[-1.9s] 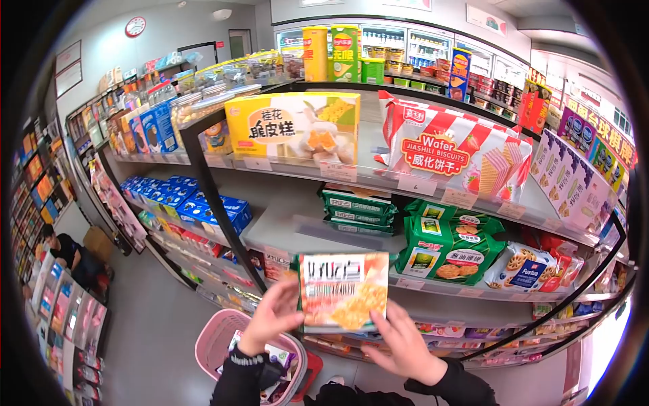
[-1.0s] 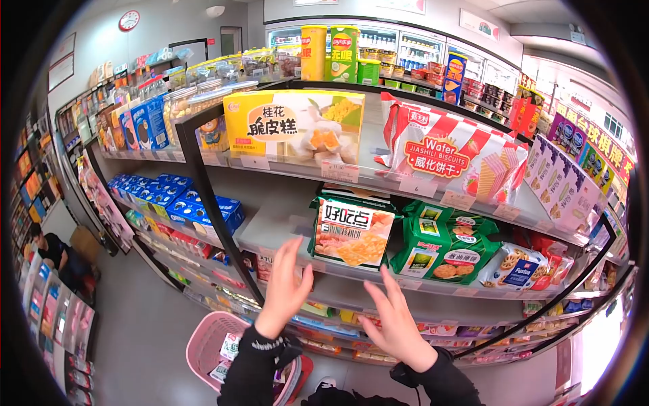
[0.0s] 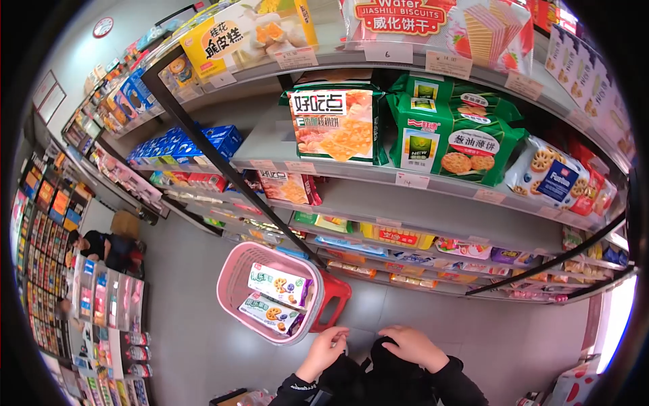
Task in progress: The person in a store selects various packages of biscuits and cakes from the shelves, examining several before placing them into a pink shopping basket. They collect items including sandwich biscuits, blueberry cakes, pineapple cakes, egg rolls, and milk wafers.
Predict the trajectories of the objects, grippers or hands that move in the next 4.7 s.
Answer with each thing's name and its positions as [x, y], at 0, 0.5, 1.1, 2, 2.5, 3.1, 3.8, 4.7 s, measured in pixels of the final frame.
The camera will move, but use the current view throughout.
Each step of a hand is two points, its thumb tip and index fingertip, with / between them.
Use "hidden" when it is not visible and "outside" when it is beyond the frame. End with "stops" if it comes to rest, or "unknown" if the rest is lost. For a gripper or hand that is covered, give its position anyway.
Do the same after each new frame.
red-edged almond biscuit pack: [288, 187] [288, 187] [288, 187] [288, 187] [283, 187] [269, 220] [219, 131] [242, 110]
left hand: [343, 337]/[347, 328] [256, 357]/[260, 350] [236, 348]/[240, 342] [273, 219]/[262, 196] [276, 202]/[262, 179] [255, 242]/[250, 217] [218, 175]/[210, 140] [238, 137]/[234, 118]
right hand: [385, 345]/[383, 334] [301, 372]/[303, 361] [266, 373]/[267, 362] [304, 226]/[309, 212] [298, 204]/[309, 179] [280, 255]/[295, 224] [231, 149]/[239, 108] [256, 119]/[257, 111]

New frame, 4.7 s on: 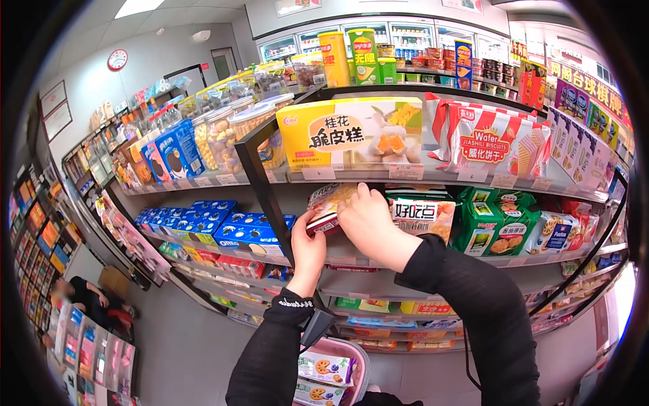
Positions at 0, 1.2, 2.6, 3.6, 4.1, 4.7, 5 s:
red-edged almond biscuit pack: hidden hidden [334, 266] [330, 202] [340, 198] stops
left hand: [318, 231]/[313, 211] [337, 287]/[334, 271] [309, 312]/[302, 286] [317, 214]/[316, 193] [332, 283]/[334, 266] [344, 261]/[342, 256] [338, 268]/[341, 268]
right hand: [352, 219]/[353, 211] [378, 286]/[383, 272] [374, 305]/[362, 287] [355, 214]/[354, 211] [366, 296]/[356, 281] [364, 269]/[366, 258] [368, 281]/[373, 266]

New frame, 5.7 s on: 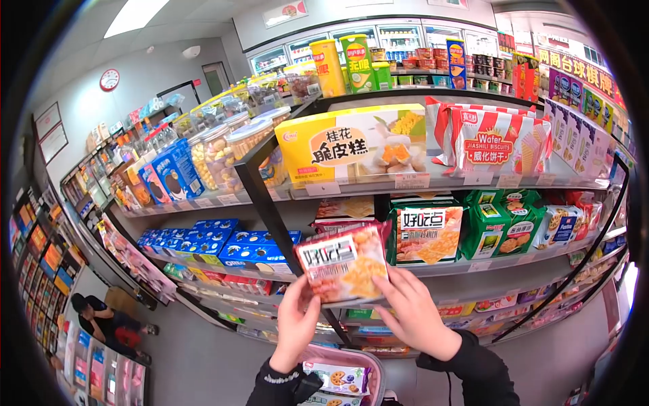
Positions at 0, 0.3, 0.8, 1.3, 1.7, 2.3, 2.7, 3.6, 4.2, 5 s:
red-edged almond biscuit pack: [344, 267] [342, 233] stops
white and purple blueberry biscuit pack: [333, 401] [333, 401] [333, 401] [333, 401] [333, 401] [333, 401] [333, 401] [329, 404] outside outside
left hand: [318, 299]/[310, 274] [332, 269]/[308, 240] [339, 277]/[314, 250] [356, 387]/[357, 379] [352, 405]/[354, 393] outside outside [301, 399]/[296, 399] outside outside
right hand: [384, 309]/[379, 278] [371, 278]/[369, 244] [372, 293]/[374, 260] [393, 377]/[389, 367] [377, 402]/[373, 394] outside outside outside outside outside

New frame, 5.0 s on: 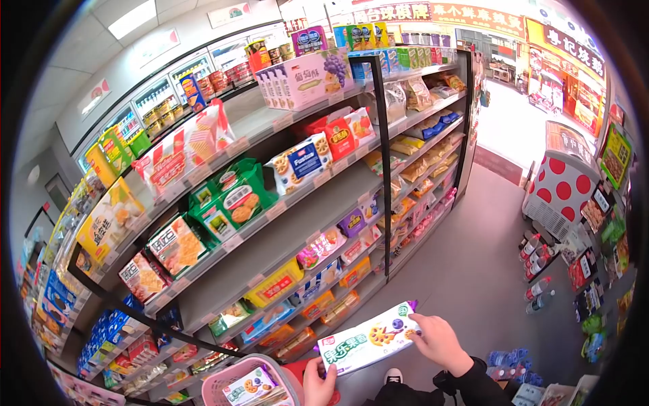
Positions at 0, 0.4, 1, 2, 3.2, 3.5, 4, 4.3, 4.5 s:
white and purple blueberry biscuit pack: [369, 339] [387, 301] [350, 208] [348, 189] hidden hidden hidden hidden hidden
white and purple blueberry biscuit pack: [250, 387] [250, 387] [250, 387] [250, 387] [250, 387] [250, 387] [256, 391] [244, 390] [243, 366]
left hand: [333, 367]/[325, 358] [351, 326]/[343, 320] [334, 235]/[319, 222] [335, 196]/[326, 196] [255, 375]/[252, 371] [231, 397]/[222, 397] [235, 394]/[235, 397] [222, 400]/[223, 399] [222, 385]/[222, 385]
right hand: [411, 337]/[412, 318] [427, 306]/[428, 281] [380, 208]/[378, 191] [361, 177]/[361, 167] [292, 348]/[286, 345] [257, 383]/[258, 374] [260, 384]/[262, 381] [256, 375]/[260, 370] [256, 342]/[259, 337]

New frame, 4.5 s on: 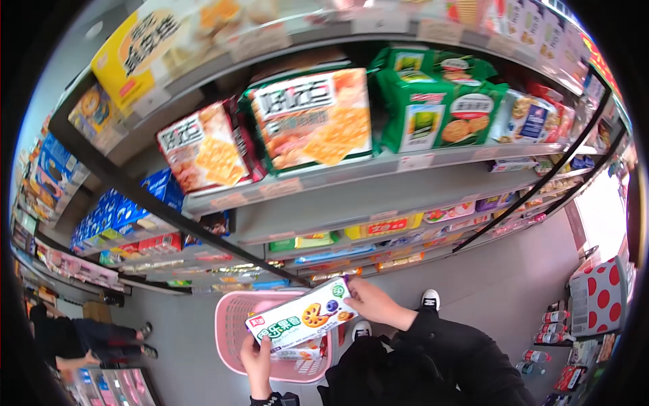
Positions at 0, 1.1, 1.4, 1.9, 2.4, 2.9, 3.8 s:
white and purple blueberry biscuit pack: [301, 316] [518, 174] stops
left hand: [266, 338]/[264, 334] [506, 175]/[501, 173] [505, 179]/[502, 180] [507, 190]/[499, 171] [405, 291]/[401, 285] [266, 331]/[258, 324] [266, 347]/[266, 349]
right hand: [345, 301]/[350, 293] [539, 177]/[543, 163] [536, 178]/[544, 161] [542, 190]/[548, 170] [479, 265]/[472, 256] [307, 346]/[304, 333] [313, 353]/[315, 349]

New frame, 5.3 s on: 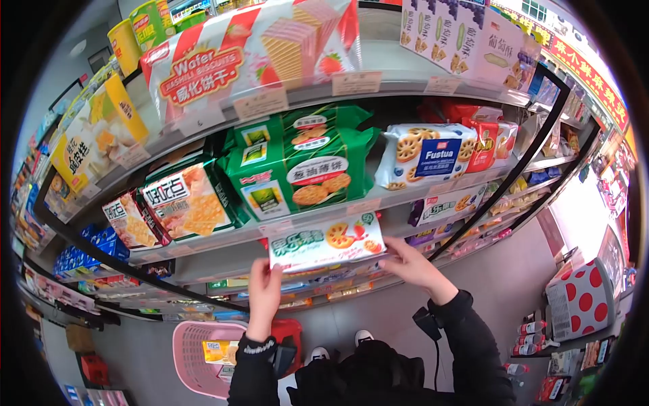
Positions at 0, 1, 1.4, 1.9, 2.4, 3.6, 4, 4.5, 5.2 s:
white and red strawberry biscuit pack: [326, 244] [339, 220] [344, 212] [344, 212] [344, 212] [344, 212] hidden hidden hidden
white and red strawberry biscuit pack: [226, 373] [226, 373] [226, 373] [226, 373] [238, 373] [252, 336] [344, 241] [360, 226] [352, 227]
left hand: [278, 267]/[276, 262] [315, 229]/[307, 217] [298, 313]/[299, 306] [230, 365]/[231, 360] [224, 372]/[219, 372] [210, 349]/[208, 345] [295, 268]/[288, 256] [316, 243]/[310, 237] [270, 345]/[273, 337]
right hand: [381, 264]/[378, 239] [381, 221]/[393, 195] [361, 292]/[354, 269] [264, 371]/[257, 365] [255, 379]/[262, 377] [304, 348]/[303, 337] [394, 252]/[403, 223] [402, 230]/[410, 209] [321, 338]/[320, 322]

